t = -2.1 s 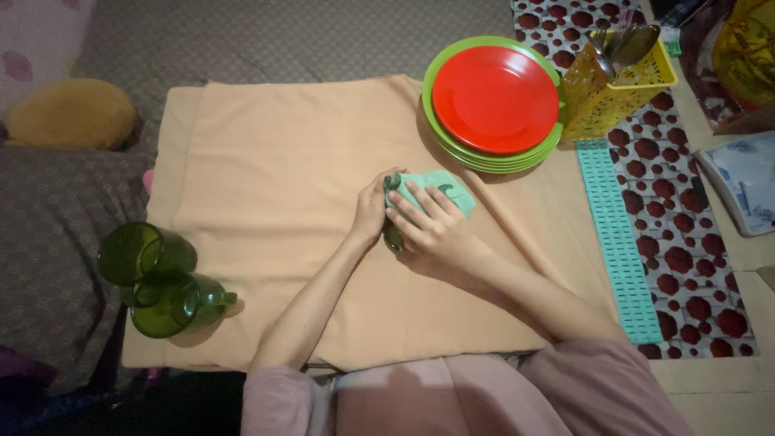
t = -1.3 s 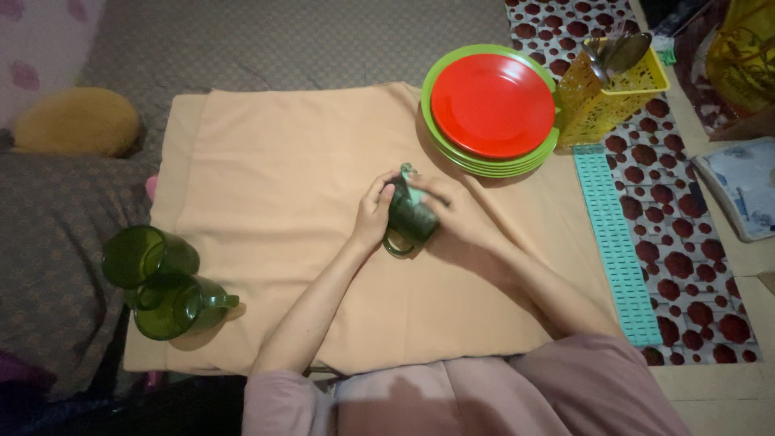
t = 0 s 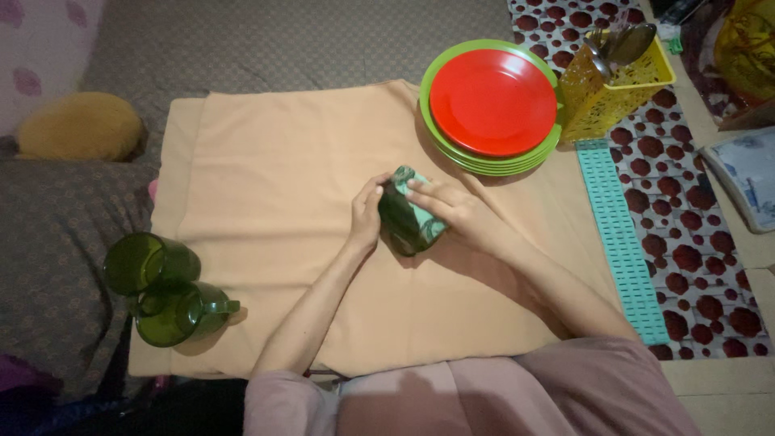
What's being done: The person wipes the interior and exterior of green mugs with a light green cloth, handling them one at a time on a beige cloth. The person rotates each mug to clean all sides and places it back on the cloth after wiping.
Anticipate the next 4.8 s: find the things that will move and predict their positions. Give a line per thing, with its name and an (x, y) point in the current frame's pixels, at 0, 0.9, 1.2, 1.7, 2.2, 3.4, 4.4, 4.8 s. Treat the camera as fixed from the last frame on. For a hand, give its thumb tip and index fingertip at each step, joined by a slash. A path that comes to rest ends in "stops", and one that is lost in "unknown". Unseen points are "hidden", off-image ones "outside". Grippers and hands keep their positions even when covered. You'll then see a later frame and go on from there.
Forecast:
green glass mug: (407, 222) (412, 224) (416, 234) (412, 229) (410, 235) (417, 236) (425, 239) (417, 233)
light green cloth: (419, 203) (414, 203) (407, 205) (412, 206) (408, 213) (414, 204) (443, 211) (439, 204)
left hand: (380, 184)/(394, 172) (384, 187)/(403, 181) (389, 192)/(408, 190) (384, 189)/(392, 187) (387, 193)/(399, 186) (402, 206)/(402, 197) (404, 213)/(408, 204) (395, 213)/(397, 200)
right hand: (431, 221)/(409, 194) (420, 218)/(406, 193) (433, 223)/(402, 192) (425, 214)/(404, 193) (409, 238)/(400, 213) (418, 196)/(413, 190) (431, 194)/(435, 204) (435, 207)/(423, 191)

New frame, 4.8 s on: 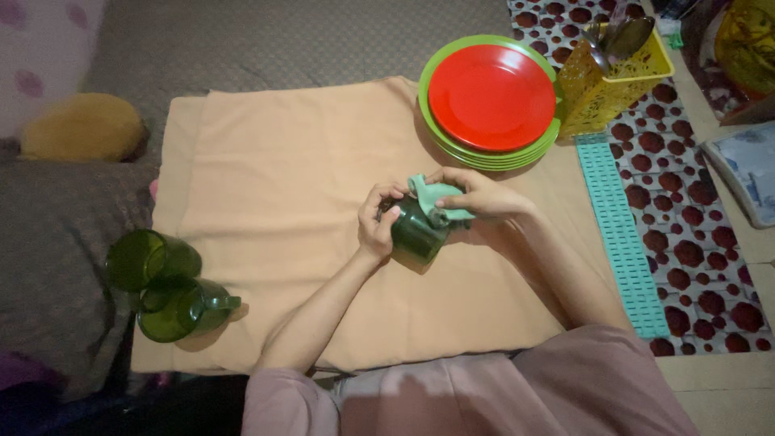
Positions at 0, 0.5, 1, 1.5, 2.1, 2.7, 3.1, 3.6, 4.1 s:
green glass mug: (418, 230) (417, 229) (421, 229) (419, 233) (396, 228) (419, 198) (409, 190) (418, 189) (415, 193)
light green cloth: (440, 201) (429, 199) (438, 198) (445, 205) (427, 208) (454, 178) (460, 157) (422, 208) (427, 208)
left hand: (396, 210)/(398, 197) (397, 206)/(398, 197) (397, 209)/(399, 196) (396, 207)/(401, 199) (393, 198)/(412, 198) (428, 230)/(407, 173) (427, 223)/(389, 169) (430, 237)/(403, 175) (432, 221)/(413, 171)
right hand: (436, 204)/(424, 187) (442, 195)/(430, 191) (432, 185)/(427, 186) (435, 179)/(428, 191) (439, 210)/(421, 186) (445, 176)/(437, 155) (483, 160)/(469, 140) (417, 230)/(411, 207) (440, 228)/(429, 211)

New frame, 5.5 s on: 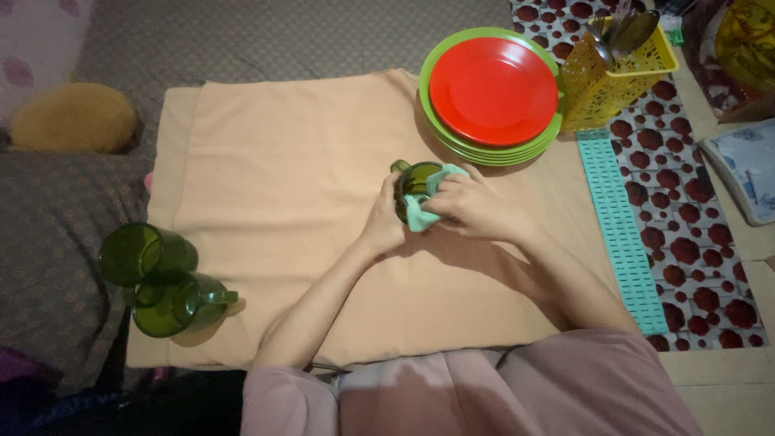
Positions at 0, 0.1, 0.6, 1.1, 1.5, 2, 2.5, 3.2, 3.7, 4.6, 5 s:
left hand: (433, 228)/(408, 172) (431, 232)/(411, 176) (424, 231)/(396, 180) (414, 217)/(398, 167) (415, 220)/(401, 183) (397, 195)/(408, 167) (402, 208)/(411, 172) (430, 225)/(400, 172) (427, 238)/(411, 171) (432, 233)/(408, 166) (431, 227)/(397, 171)

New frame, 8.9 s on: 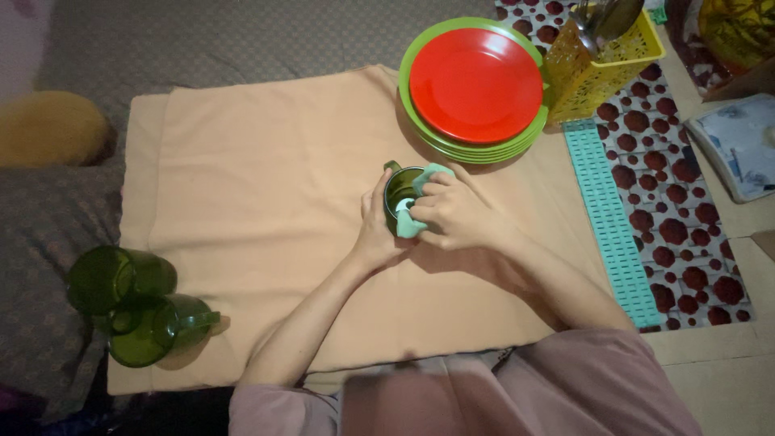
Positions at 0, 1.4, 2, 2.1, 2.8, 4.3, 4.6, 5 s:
left hand: (418, 239)/(387, 172) (414, 236)/(385, 180) (411, 222)/(390, 171) (415, 220)/(390, 172) (393, 222)/(388, 173) (420, 234)/(392, 171) (423, 229)/(400, 175) (426, 239)/(383, 169)

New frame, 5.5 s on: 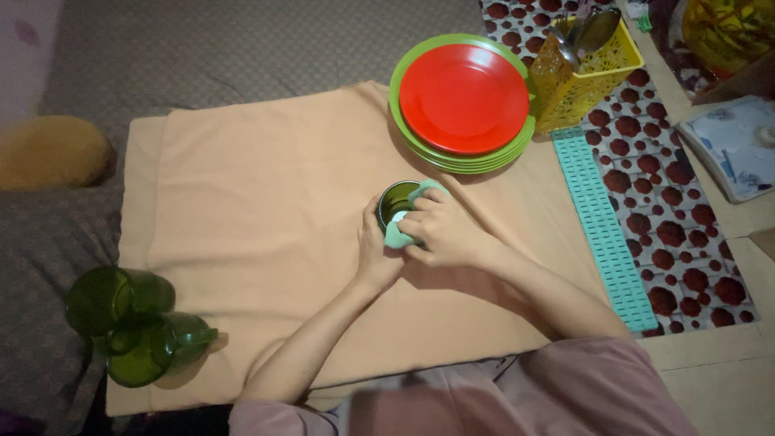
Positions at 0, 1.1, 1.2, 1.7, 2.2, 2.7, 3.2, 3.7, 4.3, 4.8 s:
green glass mug: (397, 208) (399, 211) (398, 212) (399, 208) (400, 212) (398, 210) (400, 206) (399, 210) (397, 204) (377, 208)
light green cloth: (404, 223) (407, 224) (406, 225) (405, 221) (409, 225) (407, 224) (406, 222) (408, 225) (400, 221) (405, 205)
left hand: (413, 237)/(382, 193) (420, 255)/(375, 191) (419, 255)/(375, 184) (419, 237)/(390, 188) (420, 256)/(392, 189) (418, 250)/(381, 192) (419, 246)/(387, 188) (416, 254)/(378, 187) (417, 238)/(366, 191) (391, 227)/(372, 191)
right hand: (406, 248)/(410, 237) (414, 251)/(417, 239) (418, 251)/(419, 240) (410, 248)/(414, 237) (417, 250)/(420, 239) (417, 250)/(418, 239) (409, 249)/(415, 239) (414, 248)/(417, 240) (403, 246)/(410, 235) (411, 230)/(405, 195)

